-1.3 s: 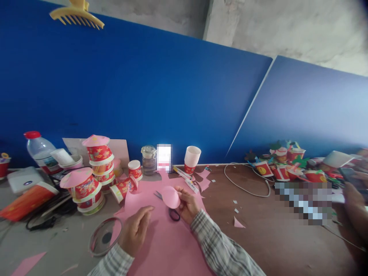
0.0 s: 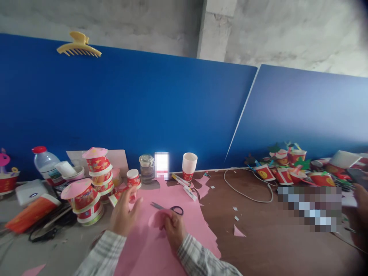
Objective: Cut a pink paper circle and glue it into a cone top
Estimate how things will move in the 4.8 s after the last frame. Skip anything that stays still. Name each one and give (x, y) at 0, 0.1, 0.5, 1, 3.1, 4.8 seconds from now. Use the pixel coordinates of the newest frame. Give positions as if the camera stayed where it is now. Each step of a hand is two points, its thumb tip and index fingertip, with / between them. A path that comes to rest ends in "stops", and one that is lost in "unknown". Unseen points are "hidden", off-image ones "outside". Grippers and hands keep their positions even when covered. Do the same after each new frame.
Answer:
pink paper cone: (159, 220) (159, 219) (161, 212) (160, 212) (164, 232) (153, 238)
short red paper cup: (133, 179) (133, 179) (136, 178) (140, 174) (132, 214) (132, 214)
white glue bottle: (190, 193) (190, 193) (190, 193) (190, 193) (194, 189) (156, 235)
right hand: (165, 218)/(157, 217) (165, 218)/(157, 217) (165, 213)/(160, 207) (167, 210)/(165, 203) (199, 182)/(193, 185) (154, 237)/(151, 229)

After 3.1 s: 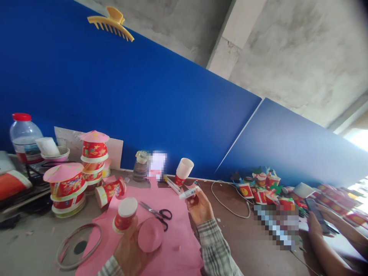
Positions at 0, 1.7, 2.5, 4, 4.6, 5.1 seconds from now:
pink paper cone: (151, 235) (139, 240) (142, 229) (142, 234) (149, 227) (143, 229)
white glue bottle: (188, 194) (145, 236) (151, 224) (151, 227) (157, 221) (148, 234)
left hand: (135, 220)/(147, 218) (135, 217)/(148, 215) (132, 216)/(141, 210) (133, 217)/(149, 212) (132, 216)/(144, 207) unknown
right hand: (196, 188)/(188, 190) (143, 238)/(142, 229) (150, 227)/(150, 217) (150, 232)/(149, 221) (156, 225)/(155, 215) (148, 238)/(145, 227)

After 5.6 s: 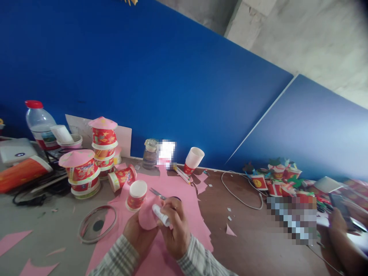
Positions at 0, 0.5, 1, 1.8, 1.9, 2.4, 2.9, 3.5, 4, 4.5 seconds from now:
pink paper cone: (148, 215) (153, 218) (150, 216) (155, 229) (156, 229) (153, 224) (151, 220) (151, 216) stops
white glue bottle: (161, 215) (164, 209) (164, 210) (165, 215) (165, 216) (161, 214) (158, 216) (156, 216) (159, 212) (155, 219)
right hand: (161, 218)/(159, 210) (163, 211)/(162, 206) (164, 211)/(163, 207) (164, 209)/(167, 213) (164, 210)/(165, 214) (157, 216)/(155, 210) (156, 219)/(154, 211) (157, 219)/(152, 210) (160, 213)/(157, 208) (155, 219)/(152, 216)

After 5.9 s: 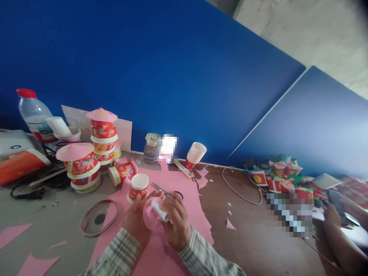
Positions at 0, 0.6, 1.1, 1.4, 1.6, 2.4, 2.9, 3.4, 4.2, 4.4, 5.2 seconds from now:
white glue bottle: (160, 211) (158, 211) (159, 215) (156, 217) (155, 214) (159, 217) (159, 212) (160, 215) (158, 216) (158, 216) (159, 212)
right hand: (159, 214)/(158, 208) (158, 213)/(156, 208) (159, 218)/(158, 211) (157, 219)/(152, 214) (155, 218)/(153, 210) (159, 221)/(157, 214) (158, 215)/(157, 208) (161, 219)/(157, 213) (157, 220)/(155, 213) (159, 220)/(155, 215) (158, 216)/(157, 209)

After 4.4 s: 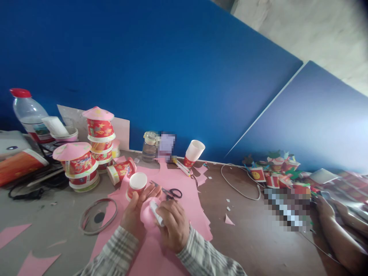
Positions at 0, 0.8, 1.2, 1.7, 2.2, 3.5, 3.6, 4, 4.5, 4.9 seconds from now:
right hand: (158, 217)/(154, 213) (157, 213)/(155, 207) (161, 213)/(156, 208) (156, 216)/(152, 212) (156, 213)/(156, 206) (157, 213)/(150, 212) (158, 214)/(151, 210) (161, 213)/(158, 206) (159, 212)/(154, 208) (158, 213)/(152, 210)

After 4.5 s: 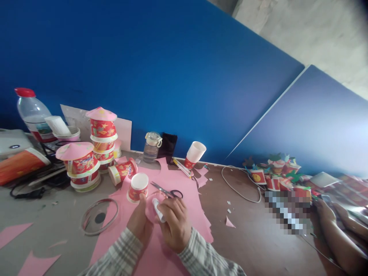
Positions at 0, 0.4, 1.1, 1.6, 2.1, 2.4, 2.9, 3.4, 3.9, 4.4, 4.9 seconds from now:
white glue bottle: (159, 211) (157, 211) (161, 206) (158, 212) (160, 208) (161, 208) (163, 204) (157, 211) (162, 206) (156, 214) (163, 206)
right hand: (160, 213)/(155, 209) (159, 214)/(154, 211) (161, 209)/(160, 202) (161, 214)/(156, 211) (159, 212)/(158, 205) (160, 211)/(159, 204) (162, 209)/(161, 202) (157, 216)/(154, 208) (161, 209)/(160, 203) (157, 218)/(153, 212) (161, 209)/(161, 203)

